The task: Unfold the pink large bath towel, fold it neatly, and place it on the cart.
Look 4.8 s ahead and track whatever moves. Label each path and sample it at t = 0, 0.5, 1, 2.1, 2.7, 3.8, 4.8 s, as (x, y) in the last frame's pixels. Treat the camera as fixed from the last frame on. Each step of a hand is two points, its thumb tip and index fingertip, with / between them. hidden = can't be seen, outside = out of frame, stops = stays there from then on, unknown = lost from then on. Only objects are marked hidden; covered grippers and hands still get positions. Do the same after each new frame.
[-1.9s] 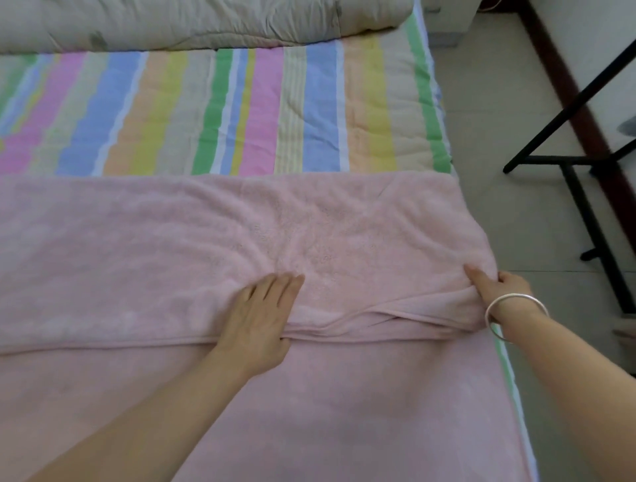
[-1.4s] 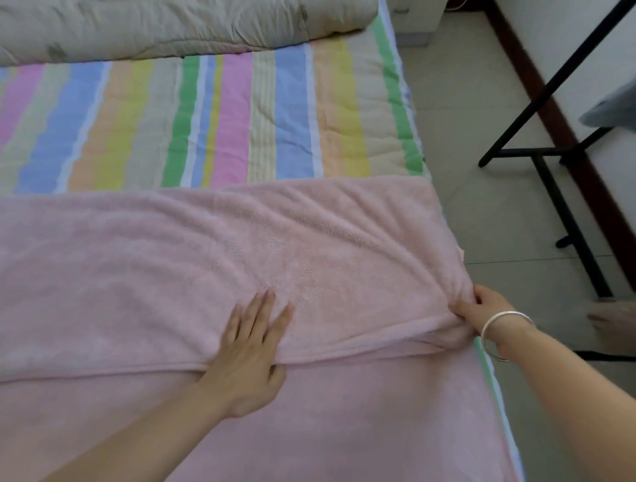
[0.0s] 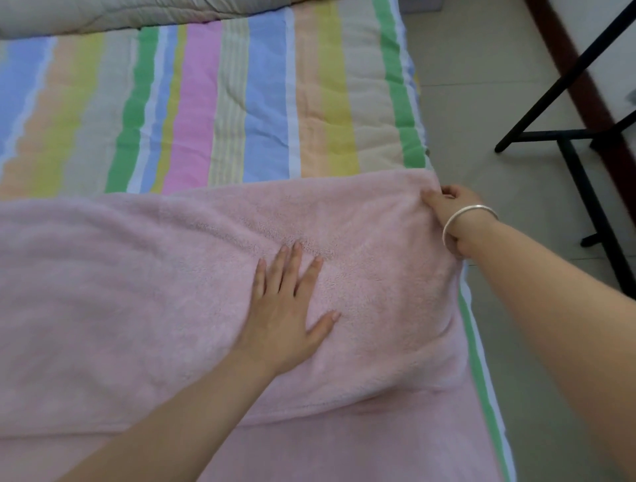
large pink bath towel: (238, 333) (223, 373) (121, 437) outside outside (100, 291) (225, 304)
left hand: (333, 308)/(314, 258) (332, 384)/(333, 328) (51, 451)/(19, 410) outside outside outside (261, 270)/(267, 270)
right hand: (422, 186)/(426, 187) (388, 392)/(412, 341) (231, 478)/(237, 396) outside outside (20, 237)/(50, 231) (360, 264)/(366, 256)

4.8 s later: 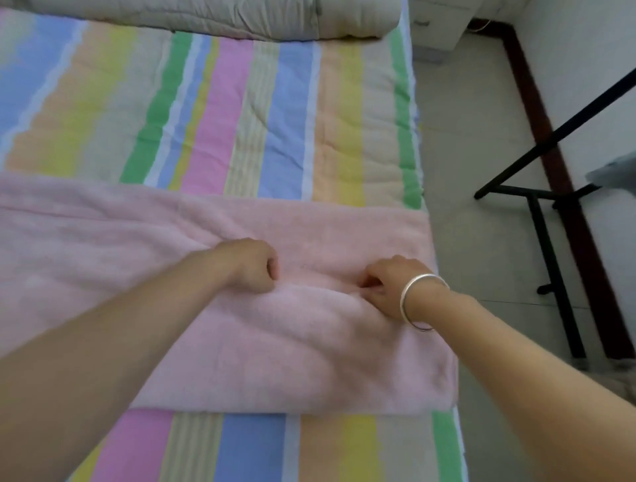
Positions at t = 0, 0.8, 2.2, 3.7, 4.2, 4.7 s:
large pink bath towel: (229, 308) (247, 303) (47, 301) (4, 296) (33, 289) outside
left hand: (266, 280)/(270, 281) (309, 231)/(288, 229) (176, 286)/(193, 284) outside outside outside
right hand: (358, 287)/(362, 280) (417, 236)/(429, 236) (236, 275)/(255, 242) outside/(68, 247) (11, 302)/(79, 248) (69, 262)/(89, 253)

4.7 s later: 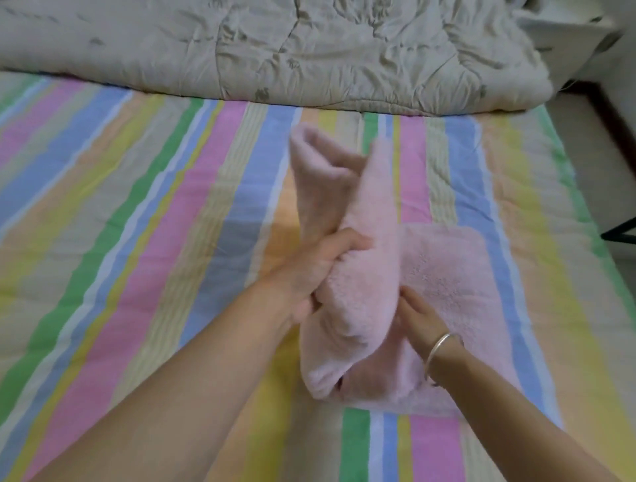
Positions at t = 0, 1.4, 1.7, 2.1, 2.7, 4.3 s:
large pink bath towel: (388, 298) (438, 312) (442, 310) (439, 314) (438, 314) (247, 439)
left hand: (382, 256)/(381, 243) (420, 301)/(371, 266) (426, 299)/(378, 264) (386, 319)/(322, 315) (398, 293)/(315, 250) outside/(163, 430)
right hand: (381, 293)/(376, 286) (479, 252)/(492, 263) (489, 257)/(499, 256) (474, 311)/(478, 315) (452, 353)/(445, 345) (302, 451)/(326, 443)

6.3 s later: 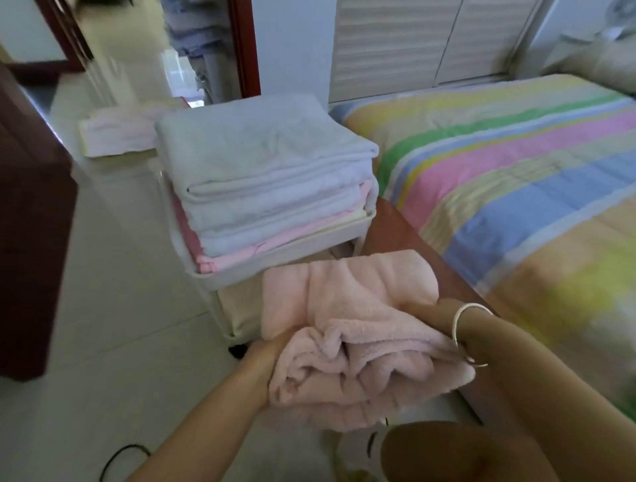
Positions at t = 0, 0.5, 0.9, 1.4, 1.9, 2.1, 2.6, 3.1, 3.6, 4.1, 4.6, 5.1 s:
large pink bath towel: hidden (308, 302) (297, 292) (286, 281) (280, 290) (279, 285) (253, 295) stops
white rolling cart with stacked towels: (273, 253) (273, 253) (273, 253) (273, 253) (273, 253) (273, 253) (273, 253) (298, 243) (223, 282) (147, 339) (58, 396) (17, 438)

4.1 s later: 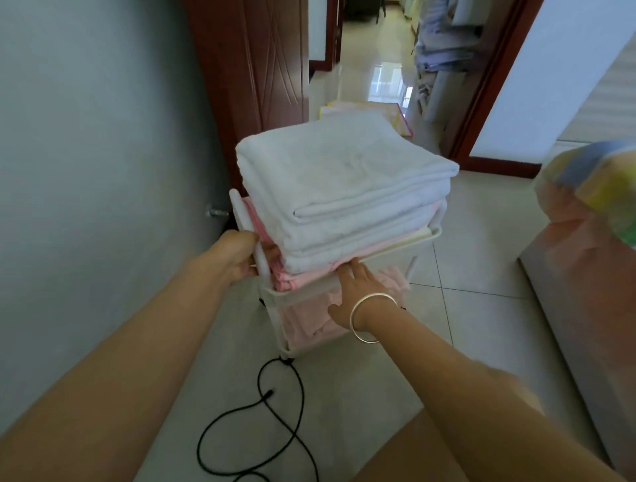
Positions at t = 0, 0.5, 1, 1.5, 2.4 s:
white rolling cart with stacked towels: (333, 273) (262, 281) (236, 289) (208, 299) (199, 295)
left hand: (256, 241)/(268, 238) (218, 283)/(230, 276) (204, 283)/(216, 286) (177, 302)/(175, 304) (158, 287)/(158, 286)
right hand: (328, 301)/(340, 255) (280, 297)/(297, 250) (269, 293)/(270, 263) (251, 298)/(250, 252) (246, 267)/(245, 256)

